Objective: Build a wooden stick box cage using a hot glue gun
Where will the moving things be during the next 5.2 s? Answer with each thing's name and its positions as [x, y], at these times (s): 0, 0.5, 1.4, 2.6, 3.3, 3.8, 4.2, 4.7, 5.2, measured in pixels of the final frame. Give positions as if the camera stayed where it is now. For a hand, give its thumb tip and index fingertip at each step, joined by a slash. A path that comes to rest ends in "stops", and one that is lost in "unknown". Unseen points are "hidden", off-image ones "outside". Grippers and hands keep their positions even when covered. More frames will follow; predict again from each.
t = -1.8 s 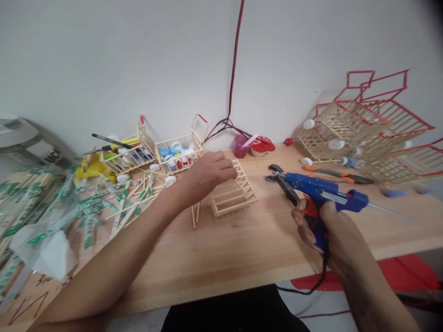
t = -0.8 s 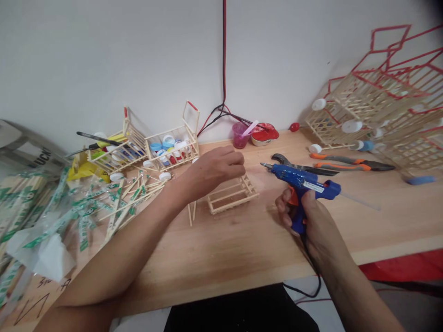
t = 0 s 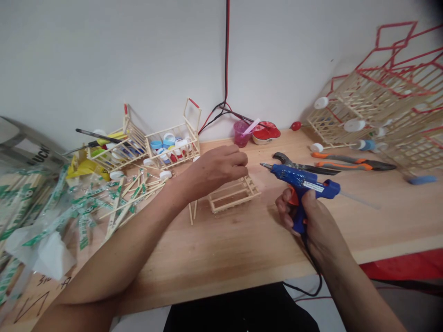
blue hot glue gun: [302, 183] [302, 182] [300, 183] [302, 184] [306, 183] [292, 163] [290, 172] [299, 189] [311, 166]
unfinished wooden stick cage: [233, 190] [233, 190] [233, 190] [233, 190] [233, 190] [233, 190] [226, 183] [224, 190] [235, 187]
left hand: [242, 169]/[243, 176] [244, 171]/[242, 177] [247, 181]/[249, 184] [250, 183]/[246, 187] [244, 181]/[252, 178] [222, 217]/[210, 186] [217, 213]/[208, 189] [202, 203]/[206, 180] [238, 188]/[248, 187]
right hand: [307, 188]/[286, 200] [307, 189]/[286, 200] [306, 189]/[284, 199] [305, 191]/[284, 202] [308, 189]/[288, 200] [292, 163]/[273, 176] [286, 172]/[275, 185] [298, 191]/[281, 203] [302, 170]/[290, 190]

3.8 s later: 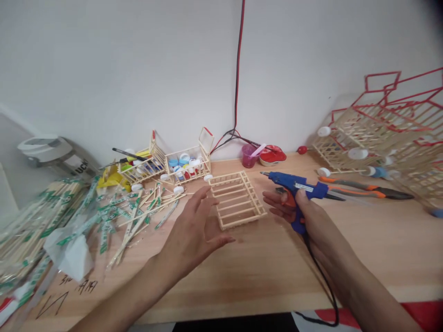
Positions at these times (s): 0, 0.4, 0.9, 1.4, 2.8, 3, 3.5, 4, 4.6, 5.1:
blue hot glue gun: [296, 187] [294, 196] [304, 213] [313, 192] [294, 188] [294, 188] [295, 189] [294, 189] [296, 190] [301, 191]
left hand: [230, 234]/[220, 203] [225, 229]/[218, 206] [212, 218]/[217, 198] [245, 207]/[254, 207] [249, 209]/[251, 208] stops
right hand: [296, 187]/[280, 198] [290, 195]/[280, 207] [302, 214]/[287, 225] [304, 195]/[295, 213] [285, 195]/[291, 219] [284, 195]/[294, 221] [285, 194]/[301, 225] [284, 197]/[303, 226] [285, 198]/[306, 231] [292, 198]/[307, 227]

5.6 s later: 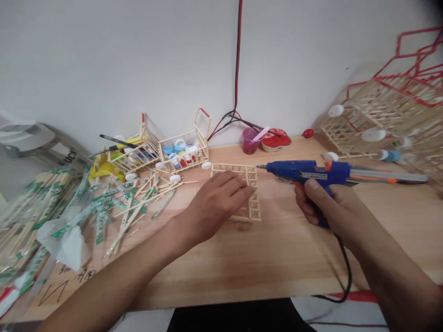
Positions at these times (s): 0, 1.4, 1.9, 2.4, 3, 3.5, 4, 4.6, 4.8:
blue hot glue gun: [313, 174] [388, 173] [364, 188] [356, 189] [355, 194] stops
unfinished wooden stick cage: [239, 192] [242, 192] [240, 193] [237, 192] [231, 194] stops
left hand: [246, 195]/[253, 191] [244, 187]/[247, 189] [244, 194]/[251, 196] [245, 204]/[253, 204] [236, 167]/[238, 170] [239, 163]/[246, 167] [245, 165]/[251, 171] stops
right hand: [300, 180]/[304, 206] [430, 185]/[343, 196] [365, 193]/[365, 176] [365, 194]/[365, 172] [261, 193]/[252, 193] [258, 198]/[246, 195] stops

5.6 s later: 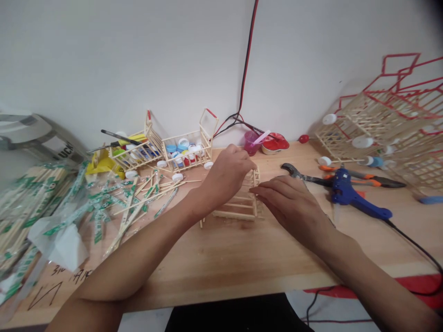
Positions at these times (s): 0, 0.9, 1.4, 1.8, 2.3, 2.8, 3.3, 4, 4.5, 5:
left hand: [249, 166]/[252, 174] [247, 205]/[256, 209] [253, 211]/[260, 213] [253, 211]/[260, 213] [252, 211]/[260, 212] [251, 213]/[259, 214] [252, 213]/[257, 214] [241, 204]/[257, 211] [246, 208]/[257, 211] [240, 196]/[257, 195]
right hand: [261, 199]/[252, 193] [263, 198]/[253, 194] [274, 190]/[256, 180] [271, 191]/[255, 182] [272, 191]/[256, 180] [270, 192]/[252, 182] [268, 194]/[252, 182] [265, 197]/[254, 181] [265, 197]/[255, 182] [302, 190]/[289, 176]

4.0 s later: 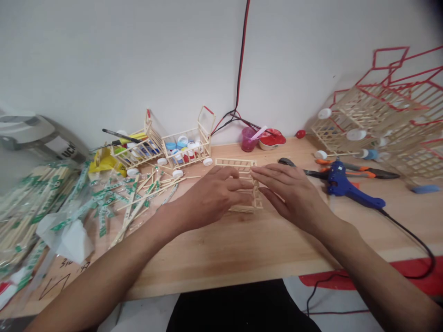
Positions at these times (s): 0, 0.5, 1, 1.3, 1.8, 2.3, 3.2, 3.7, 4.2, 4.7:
blue hot glue gun: [343, 185] [343, 185] [343, 185] [343, 185] [353, 184] [360, 211] [318, 211] [317, 211] stops
left hand: [239, 196]/[254, 202] [243, 199]/[254, 202] [237, 188]/[254, 187] [235, 180]/[252, 176] [232, 177]/[250, 172] [236, 177]/[258, 175] [237, 182]/[255, 181] [236, 186]/[255, 188] stops
right hand: [262, 189]/[250, 174] [261, 189]/[251, 175] [297, 180]/[284, 167] [351, 187]/[357, 174] [348, 186]/[350, 178] [338, 224]/[329, 230] [307, 221]/[295, 232] [306, 220]/[297, 234] [304, 222]/[299, 235] [304, 223]/[308, 243]

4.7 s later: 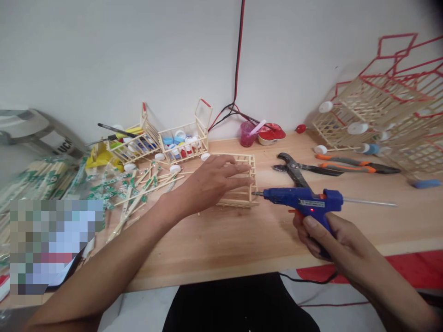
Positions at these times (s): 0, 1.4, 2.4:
blue hot glue gun: [309, 203] [309, 206] [343, 209]
right hand: [301, 217]/[305, 237] [301, 220]/[320, 247] [329, 218]/[318, 208]

